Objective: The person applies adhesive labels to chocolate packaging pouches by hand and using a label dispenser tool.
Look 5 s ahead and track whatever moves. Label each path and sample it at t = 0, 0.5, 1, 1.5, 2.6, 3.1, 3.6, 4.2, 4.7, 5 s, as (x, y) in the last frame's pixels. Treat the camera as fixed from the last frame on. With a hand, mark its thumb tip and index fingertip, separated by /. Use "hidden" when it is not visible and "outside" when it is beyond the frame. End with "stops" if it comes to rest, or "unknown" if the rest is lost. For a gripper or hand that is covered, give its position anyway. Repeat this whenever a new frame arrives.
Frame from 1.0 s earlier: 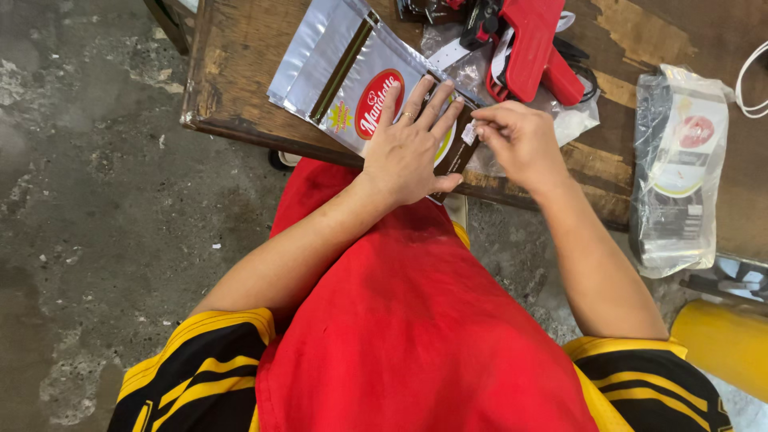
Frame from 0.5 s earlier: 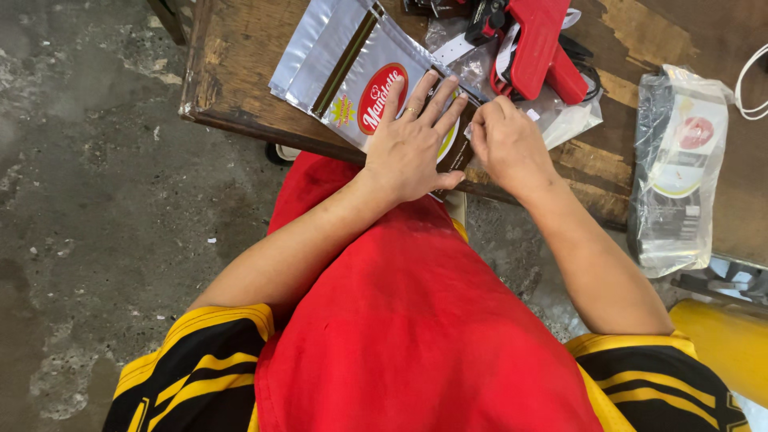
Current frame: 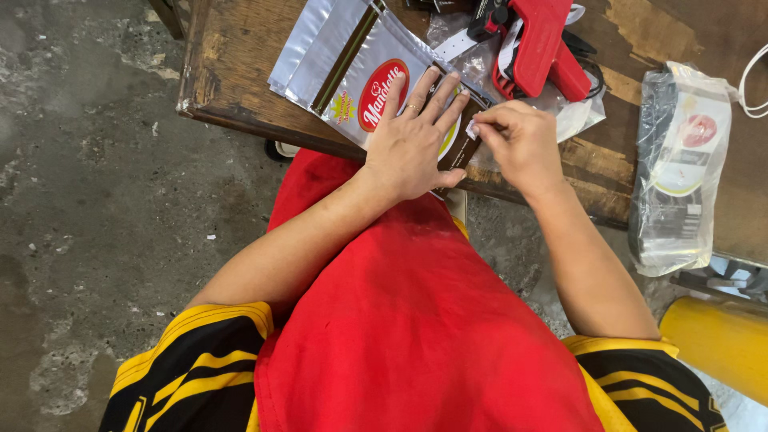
red label dispenser gun: (535, 37) (535, 37) (535, 37) (535, 37) (535, 37) (535, 37) (535, 37) (535, 37) (536, 31) (591, 22)
small crumpled white label: (473, 130) (475, 131) (474, 135) (472, 130) (477, 128) (478, 130) (510, 148) (512, 155) stops
left hand: (460, 176)/(462, 92) (459, 177)/(460, 93) (459, 177)/(460, 92) (455, 179)/(457, 91) (454, 180)/(461, 92) (456, 180)/(460, 92) (454, 180)/(457, 94) (455, 180)/(454, 93) (448, 118)/(451, 86) (430, 48)/(445, 26)
right hand: (479, 129)/(478, 117) (482, 124)/(485, 122) (482, 134)/(487, 127) (483, 134)/(484, 125) (475, 138)/(482, 134) (480, 136)/(486, 134) (517, 146)/(514, 148) (525, 147)/(526, 145) (532, 90)/(557, 46) (537, 96)/(544, 68)

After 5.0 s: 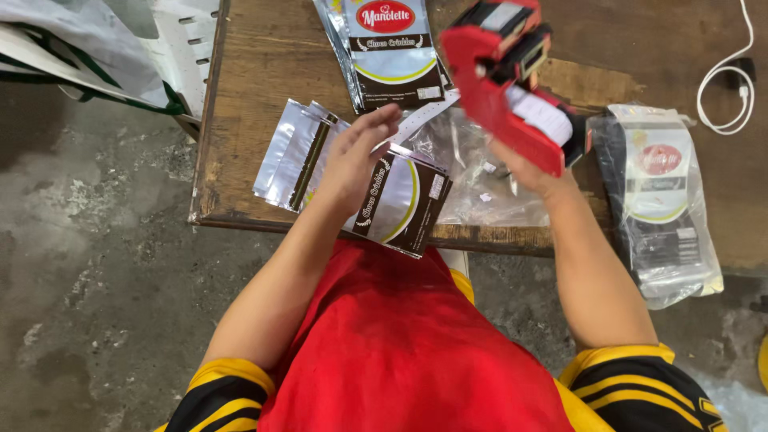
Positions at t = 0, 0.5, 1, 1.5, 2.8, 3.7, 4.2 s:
red label dispenser gun: (510, 82) (498, 109) (492, 110) stops
silver and brown Manolette pouch: (354, 182) (354, 182) (354, 182) (354, 182) (361, 182) (370, 184) (373, 177)
small white adhesive label: hidden (402, 112) (425, 153) (442, 175) (447, 186) stops
left hand: (381, 130)/(393, 111) (363, 113)/(409, 104) (387, 147)/(426, 139) (413, 248)/(422, 224) (409, 248)/(421, 202) (416, 228)/(410, 219) (396, 219)/(406, 200)
right hand: (491, 144)/(492, 120) (513, 145)/(524, 121) (432, 153)/(432, 142) (444, 178)/(444, 174) (449, 164)/(452, 149) (455, 187)/(453, 168) (459, 188)/(462, 176)

